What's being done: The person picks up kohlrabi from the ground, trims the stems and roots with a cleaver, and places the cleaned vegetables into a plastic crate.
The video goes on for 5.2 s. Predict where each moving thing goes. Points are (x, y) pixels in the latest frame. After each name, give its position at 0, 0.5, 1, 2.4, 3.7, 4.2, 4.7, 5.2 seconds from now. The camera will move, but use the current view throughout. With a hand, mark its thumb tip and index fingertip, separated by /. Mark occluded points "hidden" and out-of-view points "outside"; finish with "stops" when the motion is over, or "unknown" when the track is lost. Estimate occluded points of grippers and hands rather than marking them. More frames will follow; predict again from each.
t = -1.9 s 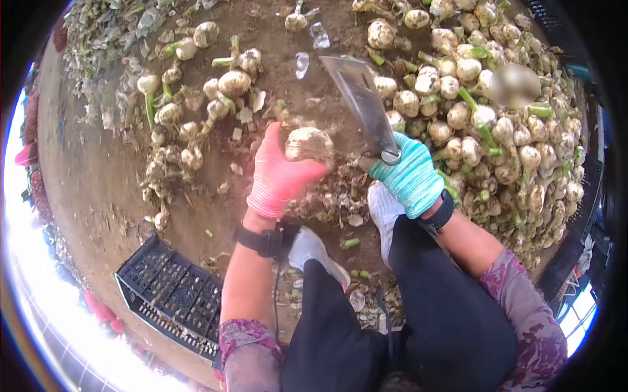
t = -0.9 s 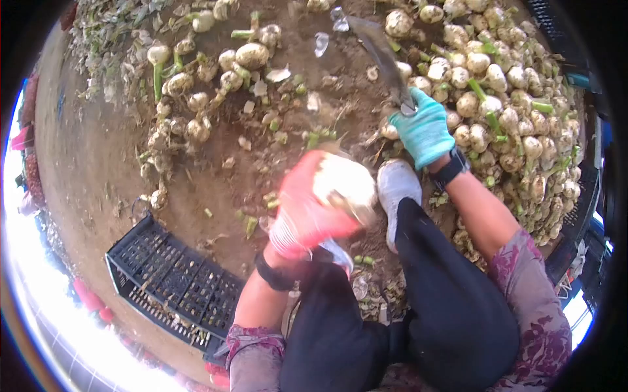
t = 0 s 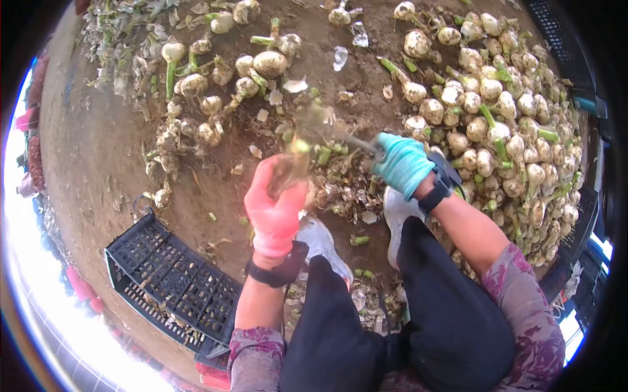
steel cleaver: (348, 139) (386, 92) (308, 169) (345, 140) (283, 219) (310, 143) (336, 100) (314, 136)
white bulb with short stalk: (246, 87) (244, 87) (317, 147) (279, 175) hidden hidden hidden hidden
muddy white bulb with roots: (209, 132) (209, 132) (209, 132) (209, 132) (294, 171) (310, 195) (316, 167) (275, 170)
left hand: (300, 183)/(292, 158) (246, 95)/(231, 89) (305, 179)/(313, 161) (289, 171)/(284, 160) (292, 170)/(287, 148) (301, 210)/(300, 160) (272, 162)/(293, 148) (284, 165)/(279, 155)
right hand: (373, 161)/(379, 152) (381, 140)/(391, 129) (369, 175)/(359, 154) (360, 157)/(367, 146) (350, 201)/(335, 184) (356, 156)/(355, 146) (325, 174)/(333, 155) (355, 152)/(357, 142)

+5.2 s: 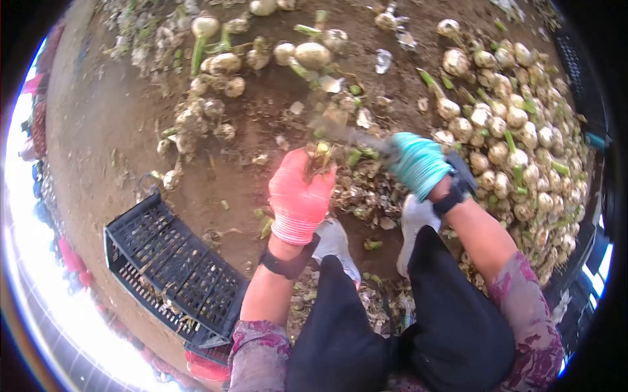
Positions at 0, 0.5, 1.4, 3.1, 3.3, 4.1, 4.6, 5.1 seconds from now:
steel cleaver: (353, 137) (420, 98) (434, 105) (336, 198) (333, 212) (396, 111) (365, 134) (439, 105)
small muddy bulb: (225, 131) (209, 136) (115, 267) hidden hidden hidden hidden hidden
white bulb with thin stalk: (172, 179) (172, 179) (172, 179) (344, 169) (348, 173) (364, 178) (309, 174) hidden
left hand: (326, 163)/(322, 152) (234, 145)/(228, 128) (126, 256)/(101, 257) (327, 177)/(337, 160) (321, 165)/(339, 151) (333, 170)/(345, 155) (324, 176)/(315, 158) (190, 128)/(149, 122)
right hand: (392, 160)/(394, 150) (411, 141)/(418, 139) (420, 148)/(424, 144) (393, 204)/(390, 182) (394, 208)/(390, 187) (379, 185)/(378, 168) (397, 160)/(398, 148) (423, 149)/(428, 146)

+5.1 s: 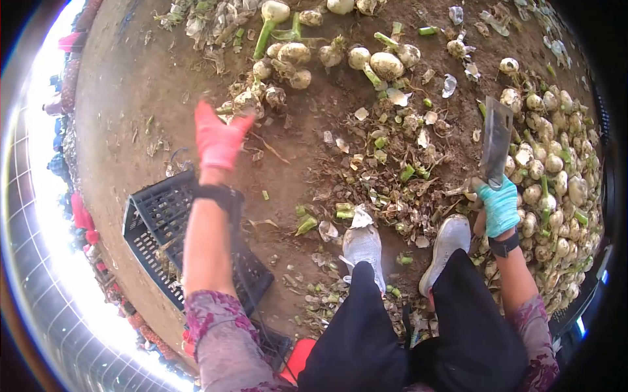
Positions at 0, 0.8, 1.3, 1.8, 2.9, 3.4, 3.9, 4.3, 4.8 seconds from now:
steel cleaver: (496, 142) (497, 152) (502, 157) (501, 169) (510, 178) (498, 171) (422, 227) (420, 223) (404, 250)
large white bulb with stalk: hidden (365, 140) (365, 140) (365, 140) (365, 140) (370, 137) (450, 198) (466, 224) (439, 218)
bunch of small thin-stalked bulbs: hidden (264, 94) (264, 94) (292, 98) (137, 241) hidden hidden hidden hidden
left hand: (252, 112)/(205, 96) (305, 120)/(275, 107) (256, 102)/(228, 96) (304, 110)/(279, 85) (145, 240)/(130, 239) (372, 154)/(360, 123) (437, 203)/(435, 167) (460, 247)/(458, 217) (417, 218)/(438, 188)
right hand: (475, 180)/(479, 177) (473, 192)/(474, 186) (481, 195)/(483, 188) (477, 207)/(477, 204) (486, 209)/(486, 206) (473, 216)/(474, 209) (462, 241)/(470, 219) (456, 227)/(461, 210) (455, 251)/(459, 234)

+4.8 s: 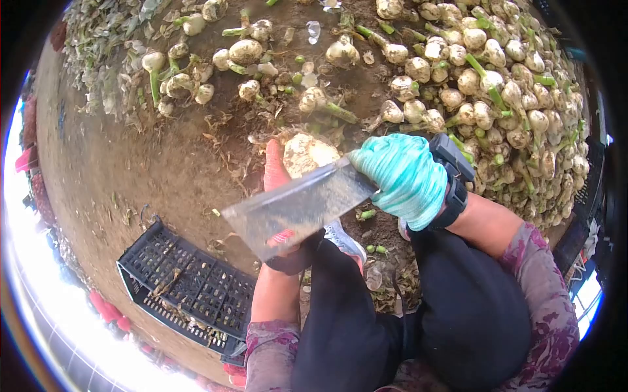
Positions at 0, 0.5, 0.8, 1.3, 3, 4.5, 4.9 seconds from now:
steel cleaver: (297, 206) (311, 191) (346, 121) (351, 97) (320, 173) (412, 73) (451, 64)
large white bulb with stalk: (310, 157) (310, 165) (327, 199) (348, 168) hidden hidden hidden
white bulb with thick green stalk: (312, 99) (312, 99) (312, 99) hidden (326, 139) (316, 109) hidden
left hand: (280, 168)/(304, 128) (315, 193)/(281, 152) (337, 205)/(311, 165) (302, 153)/(332, 141) (328, 152)/(312, 116) (351, 116)/(327, 79) (350, 67)/(355, 44)
right hand: (368, 182)/(357, 161) (361, 171)/(352, 150) (375, 130)/(375, 118) (367, 177)/(365, 156) (378, 159)/(374, 144) (408, 120)/(413, 111) (433, 105)/(434, 101)

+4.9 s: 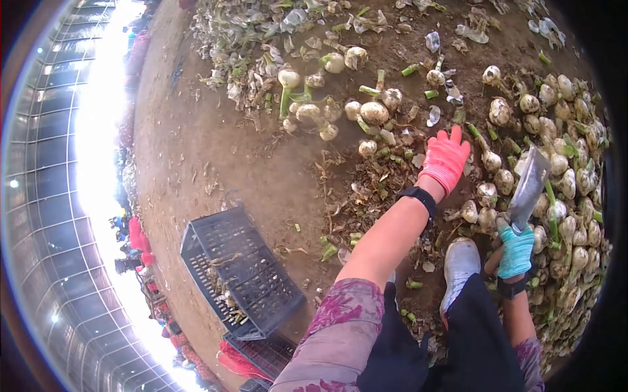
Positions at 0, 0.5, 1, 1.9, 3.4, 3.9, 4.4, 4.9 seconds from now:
steel cleaver: (528, 188) (478, 196) (396, 255) (403, 249) (494, 187) (550, 198) (433, 227) (467, 172)
large muddy white bulb: (451, 147) (431, 213) (420, 224) (421, 226) (420, 207) hidden hidden hidden
white bulb with long green stalk: (491, 161) (491, 161) (491, 161) (491, 161) (491, 161) (488, 156) (445, 204) (410, 225)
left hand: (452, 161)/(462, 142) (413, 190)/(431, 191) (429, 231)/(419, 200) (410, 224)/(427, 216) (440, 216)/(433, 183) (486, 174)/(500, 151) (443, 222)/(436, 191) (417, 249)/(417, 217)
right hand: (501, 220)/(503, 217) (471, 242)/(480, 224) (443, 262)/(446, 242) (449, 258)/(451, 244) (483, 230)/(490, 225) (520, 224)/(520, 222) (474, 242)/(474, 229) (457, 217)/(463, 212)

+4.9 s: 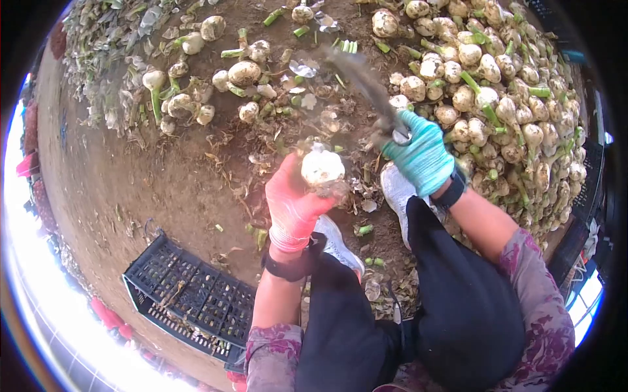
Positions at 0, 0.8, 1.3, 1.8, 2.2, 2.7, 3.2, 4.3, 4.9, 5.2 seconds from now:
steel cleaver: (365, 86) (317, 150) (374, 74) (298, 166) (306, 189) (320, 87) (346, 115) (289, 165) (331, 111) (317, 92)
small white bulb: (249, 112) (249, 112) (244, 112) (295, 144) (295, 164) (317, 157) (284, 162) hidden hidden hidden
white bulb with long green stalk: (322, 169) (295, 176) hidden hidden hidden hidden hidden hidden hidden hidden
smooth white bulb with stalk: (222, 80) (222, 80) (222, 80) (222, 80) (222, 80) (222, 80) (222, 80) (295, 138) (315, 189) (309, 163)
left hand: (341, 190)/(325, 155) (305, 175)/(298, 160) (256, 105)/(230, 122) (284, 158)/(279, 131) (287, 184)/(290, 147) (322, 164)/(305, 137) (301, 158)/(292, 142) (280, 161)/(281, 136) (324, 185)/(310, 152) (330, 175)/(304, 134)
right hand: (374, 138)/(379, 131) (350, 158)/(353, 146) (372, 124)/(380, 117) (359, 157)/(346, 138) (355, 162)/(351, 151) (320, 164)/(322, 146) (366, 137)/(373, 127) (354, 154)/(345, 141) (355, 135)/(362, 130) (324, 154)/(329, 150)

